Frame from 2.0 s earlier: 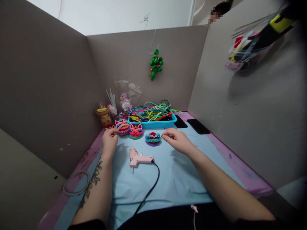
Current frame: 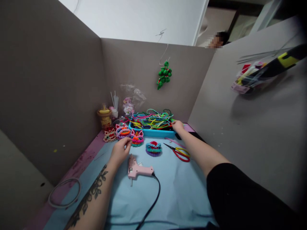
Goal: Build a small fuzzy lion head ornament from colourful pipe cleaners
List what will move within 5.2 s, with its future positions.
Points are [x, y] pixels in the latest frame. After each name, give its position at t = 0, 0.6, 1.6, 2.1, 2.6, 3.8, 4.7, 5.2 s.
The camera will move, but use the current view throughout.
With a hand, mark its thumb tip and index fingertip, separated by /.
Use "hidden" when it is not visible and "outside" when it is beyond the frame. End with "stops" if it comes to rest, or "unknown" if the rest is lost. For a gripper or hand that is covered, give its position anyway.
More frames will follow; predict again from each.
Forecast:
pink hot glue gun: [138, 170] [138, 170] [138, 170] [138, 170] [138, 170] [116, 161] [112, 163] [112, 163]
orange pipe cleaner: hidden [161, 128] [184, 119] [188, 111] [135, 156] [113, 137] [125, 156] [156, 151]
left hand: [130, 143]/[132, 142] [134, 146]/[136, 146] [132, 143]/[133, 141] [146, 150]/[148, 147] [152, 150]/[156, 144] [114, 138]/[116, 137] [147, 156]/[148, 157] [149, 154]/[148, 152]
right hand: [174, 126]/[171, 125] [172, 126]/[169, 125] [204, 112]/[201, 111] [212, 113]/[209, 112] [161, 146]/[159, 146] [125, 169]/[124, 164] [153, 156]/[152, 157] [161, 148]/[159, 150]

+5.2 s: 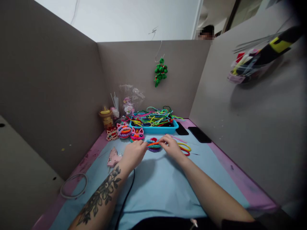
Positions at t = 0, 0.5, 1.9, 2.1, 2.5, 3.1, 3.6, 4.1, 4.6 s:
orange pipe cleaner: [150, 145] [123, 162] [177, 118] [178, 121] [164, 125] stops
yellow-green pipe cleaner: hidden hidden hidden hidden hidden [156, 120] [162, 109] [167, 114] [167, 108]
thin lime green pipe cleaner: hidden hidden hidden hidden hidden hidden [167, 115] [177, 134] [177, 139]
left hand: [147, 149]/[147, 147] [149, 154]/[149, 153] [143, 149]/[144, 144] [143, 149]/[144, 144] [143, 150]/[144, 146] [144, 151]/[145, 147] stops
right hand: [159, 143]/[157, 145] [155, 150]/[154, 152] [194, 124]/[193, 124] [195, 125]/[193, 126] [176, 126]/[175, 127] [159, 121]/[157, 120] [163, 101]/[161, 99] [174, 109]/[174, 109] [176, 105]/[172, 104]

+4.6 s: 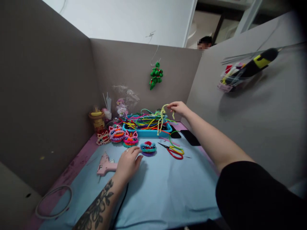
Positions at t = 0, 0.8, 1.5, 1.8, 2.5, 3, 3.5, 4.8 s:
yellow-green pipe cleaner: [162, 112] [125, 134] [121, 139] [123, 141] [123, 142] [125, 144] [124, 144] [138, 146]
bent pale green pipe cleaner: [159, 124] [154, 140] [158, 129] [159, 122] stops
thin lime green pipe cleaner: [174, 141] [174, 141] [174, 141] [174, 141] [174, 141] [175, 145] [190, 139] hidden
short pink pipe cleaner: [170, 141] [170, 141] [170, 141] [170, 141] [170, 141] [171, 140] [185, 132] hidden
left hand: [141, 156]/[143, 152] [118, 130]/[121, 130] [108, 135]/[110, 132] [110, 135]/[112, 133] [113, 135]/[116, 134] [115, 136]/[117, 135] [116, 136]/[118, 135] [126, 138]/[130, 136]
right hand: [171, 109]/[167, 108] [158, 137]/[154, 135] [166, 138]/[164, 135] [168, 123]/[164, 120] [170, 136]/[170, 137] [169, 141]/[171, 141] [181, 129]/[183, 133] [153, 151]/[150, 153]

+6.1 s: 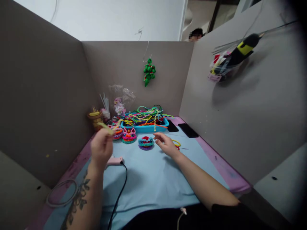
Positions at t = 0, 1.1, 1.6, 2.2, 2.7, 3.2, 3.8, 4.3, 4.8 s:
yellow-green pipe cleaner: [106, 128] [145, 143] [147, 144] [148, 145] [150, 144] [150, 144] [148, 141] [149, 144] [149, 144]
left hand: [115, 135]/[117, 135] [146, 147]/[151, 145] [146, 144]/[147, 146] stops
right hand: [156, 141]/[153, 135] [153, 144]/[150, 145] [153, 142]/[150, 143] [152, 143]/[151, 145] [152, 140]/[153, 142] [153, 141]/[153, 144] [153, 140]/[152, 139] [153, 144]/[148, 142] [153, 143]/[150, 145]

